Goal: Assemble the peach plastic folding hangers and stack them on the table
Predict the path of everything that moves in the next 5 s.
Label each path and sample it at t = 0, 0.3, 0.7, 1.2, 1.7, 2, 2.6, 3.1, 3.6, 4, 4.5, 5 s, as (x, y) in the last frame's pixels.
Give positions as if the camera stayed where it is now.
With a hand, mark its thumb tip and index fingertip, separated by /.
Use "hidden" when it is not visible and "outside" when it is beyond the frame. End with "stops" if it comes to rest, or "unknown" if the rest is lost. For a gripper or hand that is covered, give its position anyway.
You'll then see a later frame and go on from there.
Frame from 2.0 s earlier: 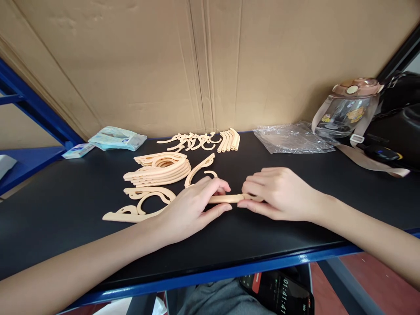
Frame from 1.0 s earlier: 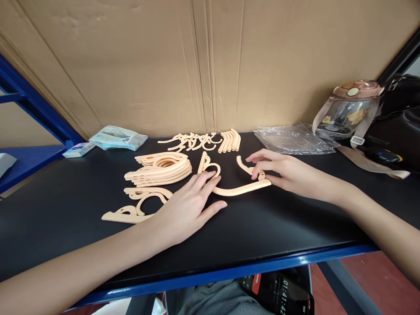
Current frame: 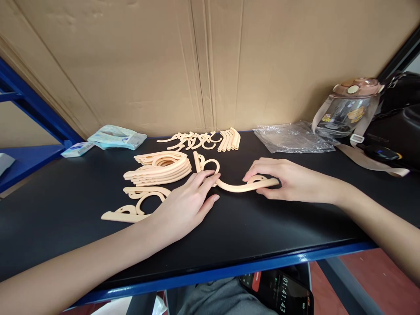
peach folding hanger: (224, 179) (237, 185) (245, 194) (247, 195) (239, 186) (238, 192) (239, 198) (235, 192) (236, 194) (236, 194) (236, 191) (240, 193)
left hand: (217, 195)/(219, 177) (217, 196)/(223, 178) (218, 195)/(226, 188) (222, 200)/(224, 195) (225, 203)/(225, 199) (225, 204)/(229, 191) (230, 214)/(233, 186) (230, 218)/(229, 183) (230, 218)/(228, 188) (232, 221)/(223, 180) (232, 226)/(232, 188) (232, 218)/(225, 185)
right hand: (260, 190)/(246, 184) (271, 167)/(260, 176) (257, 176)/(248, 169) (252, 184)/(244, 180) (253, 193)/(243, 184) (258, 197)/(240, 189) (256, 217)/(233, 182) (254, 216)/(237, 194) (255, 214)/(234, 193) (253, 209)/(243, 207) (253, 207)/(237, 194) (257, 214)/(241, 206)

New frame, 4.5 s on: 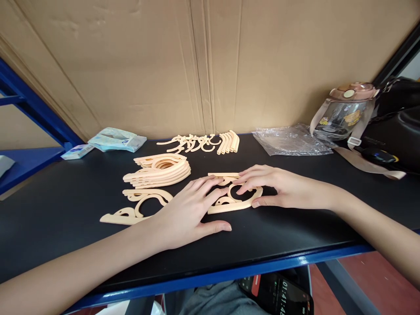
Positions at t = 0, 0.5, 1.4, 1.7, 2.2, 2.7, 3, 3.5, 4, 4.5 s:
peach folding hanger: (235, 193) (239, 195) (235, 198) (236, 201) (234, 199) (232, 206) (212, 208) (143, 204) stops
left hand: (232, 228)/(231, 191) (231, 221)/(224, 187) (228, 215)/(224, 186) (232, 224)/(229, 185) (228, 221)/(225, 220) (228, 224)/(230, 195) (203, 230)/(208, 192) (131, 214)/(138, 193) (114, 222)/(120, 191) (119, 215)/(113, 205)
right hand: (252, 209)/(236, 197) (256, 216)/(240, 208) (251, 211)/(237, 189) (251, 218)/(232, 186) (251, 219)/(232, 194) (252, 219)/(233, 194) (253, 199)/(238, 185) (251, 203)/(239, 191) stops

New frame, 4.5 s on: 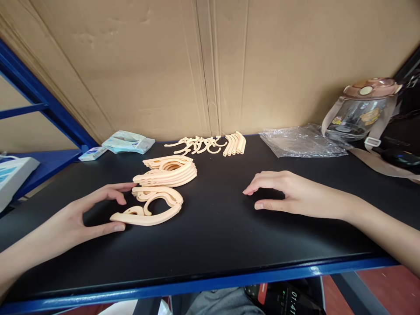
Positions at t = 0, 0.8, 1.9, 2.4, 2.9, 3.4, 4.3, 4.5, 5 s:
peach folding hanger: (151, 204) (150, 204) (160, 197) stops
peach folding hanger: (150, 211) (149, 211) (159, 203) stops
peach plastic hanger hook: (213, 148) (213, 148) (213, 148) (213, 148) (213, 148) (212, 147) (223, 177) (224, 177) (226, 179)
left hand: (129, 215)/(125, 205) (126, 218)/(127, 193) (132, 205)/(120, 187) unknown
right hand: (257, 207)/(246, 197) (256, 208)/(245, 198) (253, 208)/(243, 199) (253, 208)/(243, 199) (242, 192)/(238, 188) (214, 151)/(217, 154) (229, 156)/(228, 159) (215, 153)/(211, 150) (203, 159)/(205, 151)

